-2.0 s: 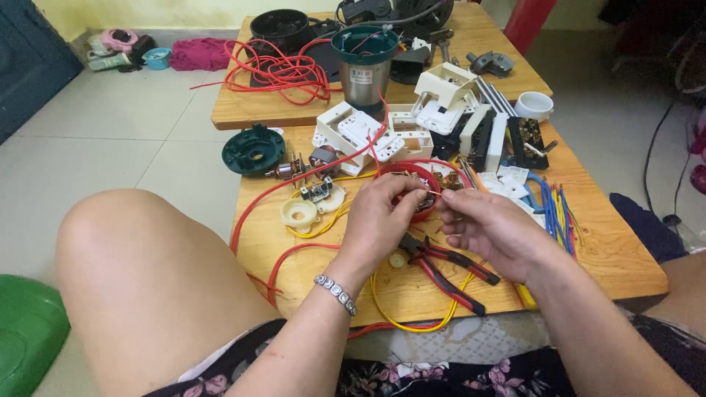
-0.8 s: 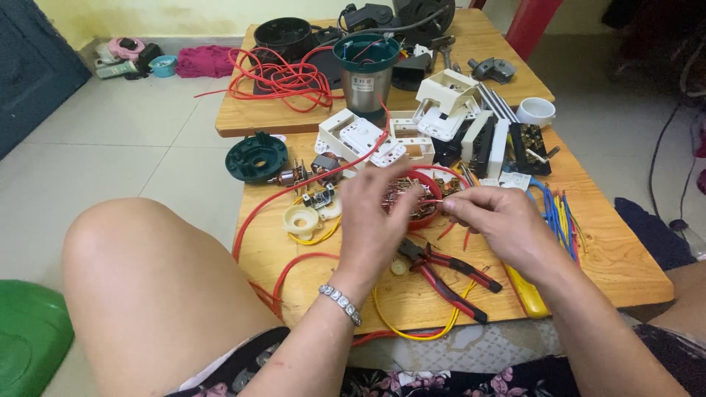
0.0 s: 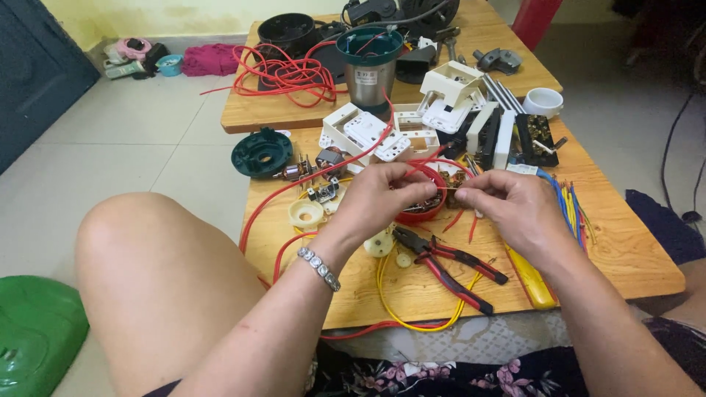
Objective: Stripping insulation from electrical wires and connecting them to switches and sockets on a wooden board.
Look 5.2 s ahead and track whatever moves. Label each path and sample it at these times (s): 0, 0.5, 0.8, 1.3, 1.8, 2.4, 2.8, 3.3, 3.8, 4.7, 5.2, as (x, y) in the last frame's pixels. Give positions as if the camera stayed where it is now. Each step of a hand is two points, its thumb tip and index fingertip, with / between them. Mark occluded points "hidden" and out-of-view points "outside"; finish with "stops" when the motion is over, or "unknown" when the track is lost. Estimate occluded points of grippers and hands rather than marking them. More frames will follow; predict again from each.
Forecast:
red and black pliers: (443, 265) (443, 265) (442, 261) (457, 239) (443, 197) (436, 196) (436, 195) (425, 204) (427, 200) (419, 197) (413, 207)
short red wire piece: (437, 187) (390, 161) (389, 160) (397, 158) (394, 156) (396, 155) (397, 159) (395, 156) (399, 164) (397, 161) (376, 149)
left hand: (432, 194)/(428, 186) (409, 187)/(409, 184) (404, 187)/(406, 181) (384, 165)/(387, 166) (381, 161)/(384, 162) (383, 161)/(390, 172) (388, 165)/(394, 174) (389, 173)/(392, 163) (394, 173)/(399, 170) (388, 168)/(393, 172) (393, 158)/(399, 165)
right hand: (466, 200)/(465, 195) (459, 230)/(465, 219) (437, 294)/(463, 247) (462, 237)/(461, 260) (448, 205)/(438, 194) (436, 203)/(435, 193) (433, 200)/(434, 189) (419, 214)/(423, 203) (423, 213)/(432, 199) (418, 209)/(426, 192) (421, 211)/(416, 196)

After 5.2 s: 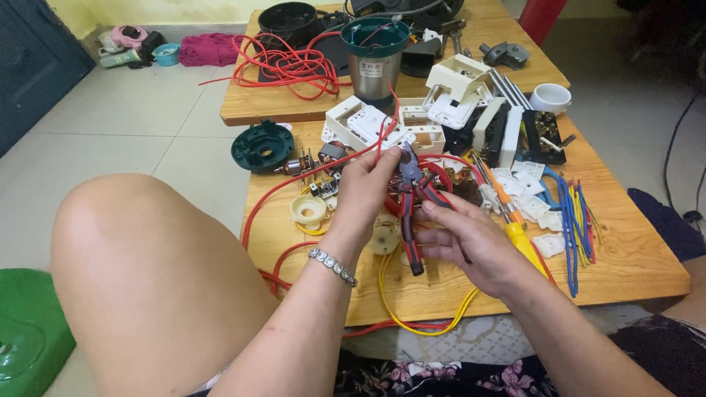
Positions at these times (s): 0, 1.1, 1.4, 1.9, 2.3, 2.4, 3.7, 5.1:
red and black pliers: (418, 201) (450, 185) (438, 198) stops
short red wire piece: (381, 141) (385, 144) (401, 155) (409, 163) (411, 164) stops
left hand: (397, 151)/(403, 158) (395, 162)/(395, 155) (406, 168)/(404, 160) (404, 170)/(406, 166) (404, 171)/(409, 169) (404, 172)/(409, 168) (407, 178)/(412, 180) (408, 180)/(411, 171)
right hand: (425, 205)/(420, 190) (440, 195)/(427, 181) (427, 208)/(423, 203) (426, 225)/(427, 223) (426, 226)/(428, 221) (425, 226)/(427, 221) (425, 228)/(432, 210) (426, 221)/(427, 223)

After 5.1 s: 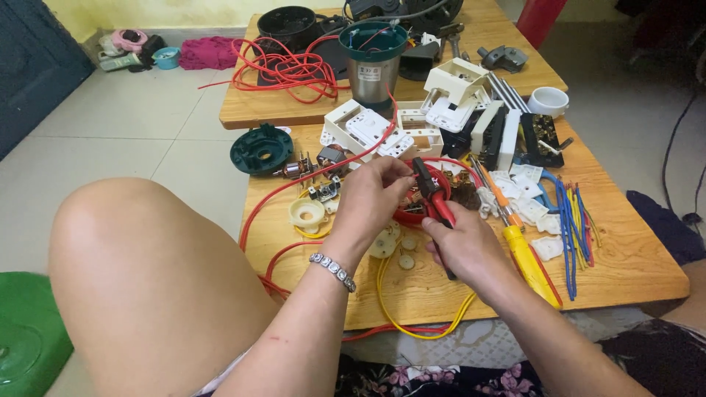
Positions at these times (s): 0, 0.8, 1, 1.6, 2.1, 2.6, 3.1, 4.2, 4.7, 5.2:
left hand: (406, 185)/(410, 175) (405, 178)/(408, 181) (404, 175)/(408, 183) (401, 173)/(405, 188) (400, 174)/(406, 191) (401, 173)/(404, 191) (401, 172)/(406, 186) (406, 182)/(412, 184) stops

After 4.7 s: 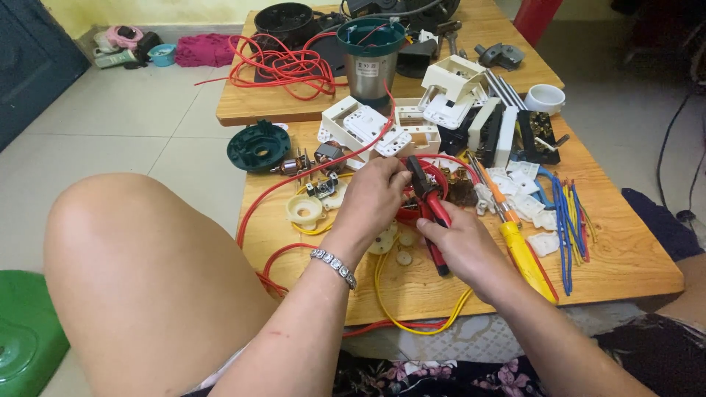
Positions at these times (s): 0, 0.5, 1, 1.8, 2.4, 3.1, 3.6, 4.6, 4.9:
right hand: (421, 225)/(420, 226) (418, 221)/(419, 215) (420, 223)/(420, 222) (419, 222)/(419, 226) (419, 229)/(421, 231) (417, 232)/(420, 217) (415, 218)/(410, 216) (416, 218)/(417, 209) (419, 226)/(422, 208)

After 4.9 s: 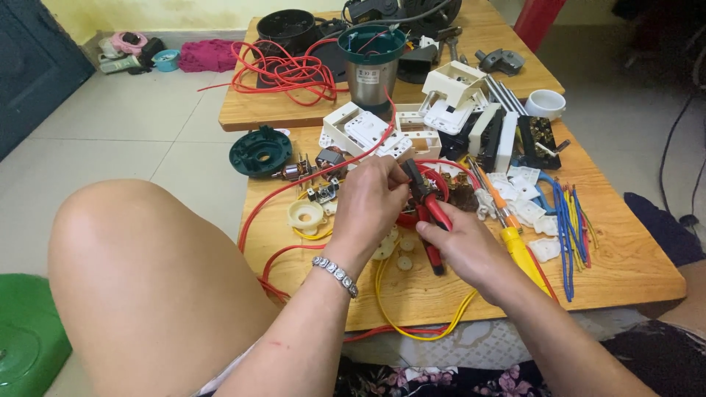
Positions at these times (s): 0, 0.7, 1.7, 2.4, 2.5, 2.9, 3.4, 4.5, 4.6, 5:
left hand: (400, 191)/(407, 182) (402, 191)/(408, 183) (407, 184)/(414, 182) (403, 178)/(410, 184) (403, 176)/(408, 184) (405, 175)/(410, 184) (404, 174)/(405, 190) (407, 184)/(407, 185) stops

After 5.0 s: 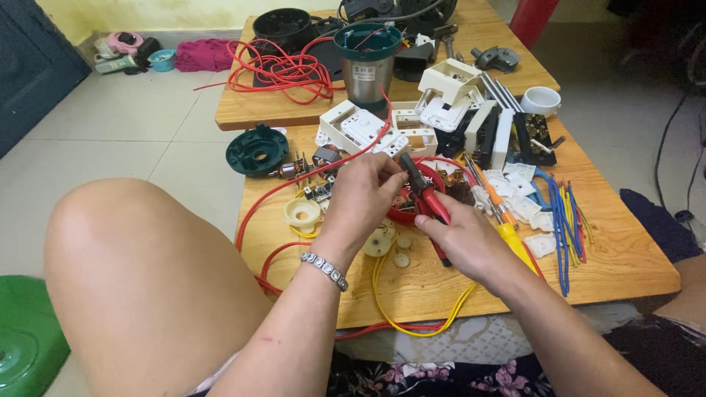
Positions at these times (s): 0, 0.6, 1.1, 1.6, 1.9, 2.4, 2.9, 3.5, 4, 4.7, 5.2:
red and black pliers: (427, 202) (425, 199) (423, 196) (418, 194) (420, 195) (425, 193) (450, 185) (417, 199) (412, 225) (413, 251) (409, 251)
short red wire piece: (405, 171) (404, 170) (403, 163) (401, 159) (403, 159) (402, 165) (425, 158) (386, 168) (380, 175) (377, 190) (375, 188)
left hand: (400, 182)/(401, 182) (399, 178)/(402, 176) (400, 171)/(402, 167) (403, 167)/(400, 167) (404, 165)/(396, 166) (406, 171)/(395, 153) (424, 170)/(423, 198) (370, 164)/(379, 161) (359, 163)/(369, 162) (362, 169)/(376, 166) (362, 170)/(374, 163)
right hand: (416, 226)/(423, 202) (414, 223)/(418, 205) (414, 206)/(408, 197) (409, 205)/(401, 194) (406, 201)/(400, 191) (408, 198)/(405, 193) (433, 193)/(432, 192) (407, 217)/(419, 200) (403, 233)/(408, 222) (410, 260)/(402, 259) (402, 260)/(395, 259)

